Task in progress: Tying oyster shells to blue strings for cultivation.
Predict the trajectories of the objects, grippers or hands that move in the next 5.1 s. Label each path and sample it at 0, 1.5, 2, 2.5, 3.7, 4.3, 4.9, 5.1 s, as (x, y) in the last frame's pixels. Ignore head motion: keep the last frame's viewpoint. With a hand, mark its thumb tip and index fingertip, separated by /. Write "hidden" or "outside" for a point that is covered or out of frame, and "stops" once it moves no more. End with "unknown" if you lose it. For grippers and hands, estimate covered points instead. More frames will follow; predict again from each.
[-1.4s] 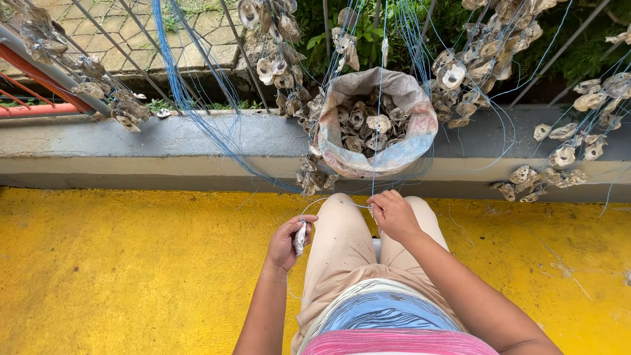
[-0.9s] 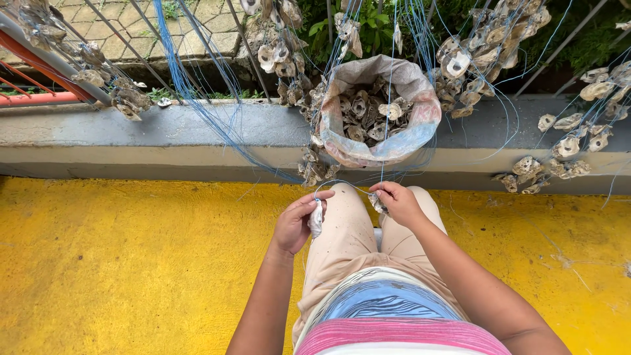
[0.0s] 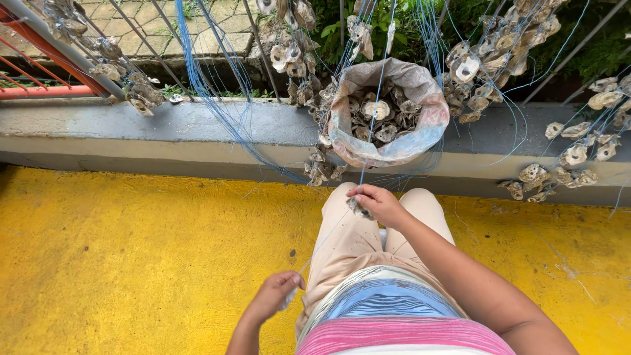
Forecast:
woven sack of oyster shells: (387, 113) (391, 110) (395, 103) (400, 101) stops
bundle of blue strings: (429, 35) (429, 35) (429, 35) (429, 35) outside outside outside outside
left hand: (299, 279)/(302, 289) (364, 70)/(362, 65) (366, 95)/(369, 81) outside outside outside outside outside
right hand: (356, 197)/(349, 196) (394, 175)/(385, 157) (390, 165)/(385, 148) outside outside outside outside outside

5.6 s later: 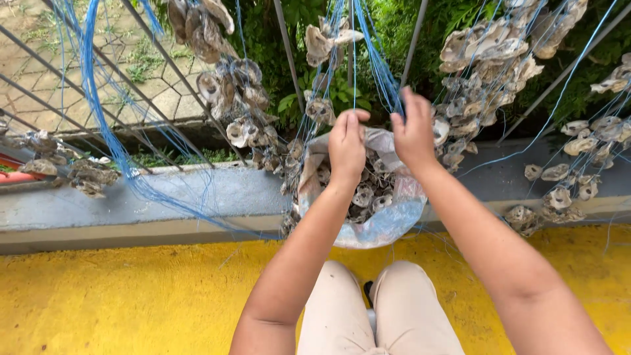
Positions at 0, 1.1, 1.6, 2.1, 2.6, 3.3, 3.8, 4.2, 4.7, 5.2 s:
woven sack of oyster shells: (365, 189) (365, 189) (365, 189) (365, 189) (360, 172) (363, 176) (360, 179) (357, 183) stops
single blue string: (355, 89) (474, 175) (469, 255) (481, 276) (491, 247) (483, 250) (487, 258) (491, 257) (458, 231) (467, 242)
left hand: (353, 114)/(367, 119) (282, 222)/(279, 224) (294, 248)/(294, 250) (309, 197)/(310, 198) (339, 213)/(339, 205) (345, 224)/(349, 208) (333, 193)/(326, 195) (312, 197)/(302, 190) (341, 199)/(340, 199) (328, 168)/(325, 164)
right hand: (389, 122)/(393, 101) (387, 208)/(376, 195) (370, 261)/(360, 236) (413, 240)/(409, 239) (375, 214)/(373, 207) (387, 226)/(379, 217) (387, 237)/(377, 224) (375, 248)/(366, 227) (396, 220)/(391, 214) (389, 235)/(380, 228)

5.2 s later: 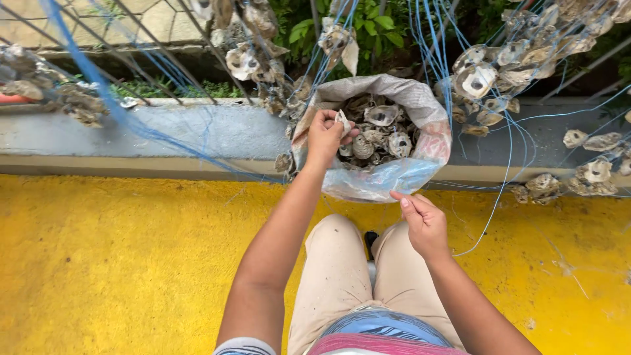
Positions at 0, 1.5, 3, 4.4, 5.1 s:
single blue string: (490, 217) (479, 244) (489, 242) (463, 213) (352, 204)
pale oyster shell with hole: (343, 122) (321, 165) (331, 176) hidden (354, 168)
left hand: (341, 120)/(338, 116) (320, 166)/(315, 160) (329, 172)/(340, 168) (334, 187)/(342, 171) (344, 173)/(350, 152)
right hand: (403, 201)/(394, 193) (369, 232)/(364, 228) (370, 219)/(366, 214) (358, 193)/(367, 167) (352, 189)/(349, 184)

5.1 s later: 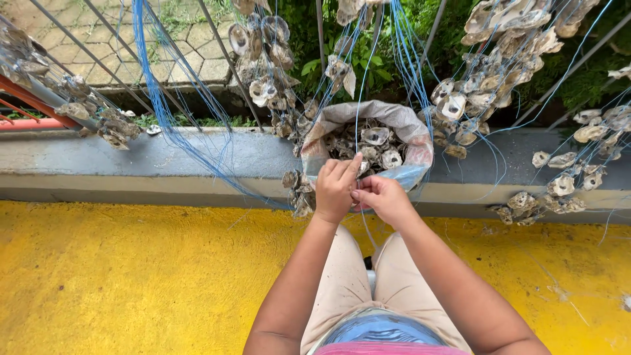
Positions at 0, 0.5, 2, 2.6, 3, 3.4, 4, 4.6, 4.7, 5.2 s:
single blue string: (359, 202) (383, 117) outside outside outside outside (398, 25) (367, 66) (375, 80) (376, 93)
pale oyster shell with hole: (361, 168) (380, 137) outside outside outside outside outside outside outside outside
left hand: (352, 173)/(358, 152) (366, 139)/(374, 124) outside outside/(385, 5) outside outside outside outside outside outside
right hand: (357, 192)/(354, 189) (380, 154)/(373, 153) outside outside outside outside (403, 43)/(400, 40) (390, 171)/(370, 163) (387, 208)/(368, 182) (387, 260)/(381, 250)

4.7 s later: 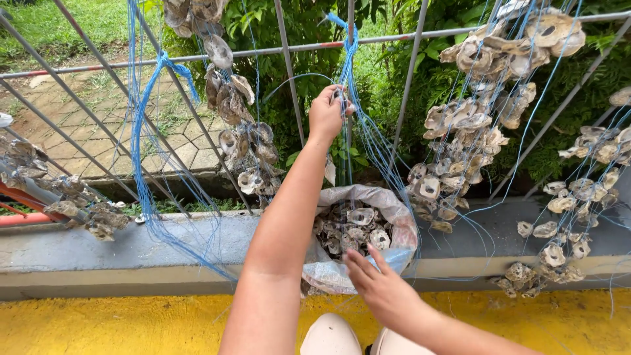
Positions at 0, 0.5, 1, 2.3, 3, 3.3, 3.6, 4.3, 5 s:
single blue string: (349, 173) (352, 183) (359, 141) (354, 109) (361, 142) (371, 168) (372, 207) (380, 241) (418, 263)
pale oyster shell with hole: (341, 101) (342, 104) (341, 104) (344, 102) (346, 112) (342, 147) stops
cream oyster shell: hidden hidden hidden hidden hidden hidden hidden (328, 220) (314, 214)
left hand: (339, 95)/(345, 86) (343, 99)/(348, 91) (342, 99)/(346, 92) (351, 100)/(350, 88) (357, 104)/(360, 103) (344, 163)/(349, 162) (336, 240)/(335, 238) (330, 227)/(327, 221) (303, 218)/(310, 219)
right hand: (372, 295)/(350, 269) (377, 353)/(371, 341) (364, 173)/(360, 162) (357, 105)/(351, 109) (362, 153)/(360, 152) (368, 174)/(360, 173) (372, 219)/(363, 216) (382, 259)/(377, 251) (458, 284)/(448, 279)

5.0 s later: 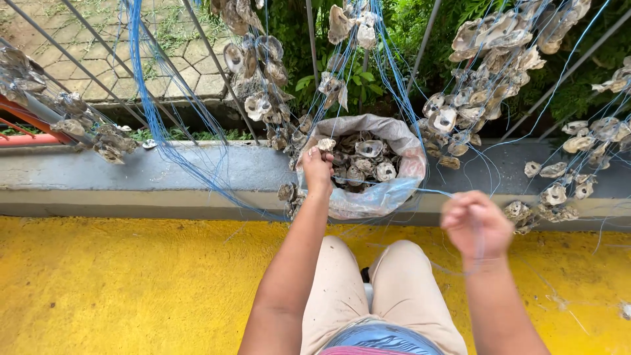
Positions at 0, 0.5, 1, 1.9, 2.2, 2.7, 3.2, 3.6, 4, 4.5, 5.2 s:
single blue string: (434, 191) (441, 224) (448, 257) (408, 221) (408, 220) (380, 171) (364, 216) (366, 203) (370, 212) (373, 188) (389, 200)
cream oyster shell: (325, 145) (315, 142) (320, 146) (356, 169) (367, 175) (376, 174) (344, 159) (362, 173) (355, 164) (355, 166) (368, 172)
left hand: (314, 149)/(321, 151) (302, 144)/(308, 145) (317, 145)/(315, 145) (349, 161)/(356, 148) (361, 168)/(370, 157) (367, 174)/(371, 168) (337, 168)/(342, 157) (353, 182)/(361, 169) (351, 168)/(358, 160) (347, 167)/(352, 161) (363, 177)/(368, 171)

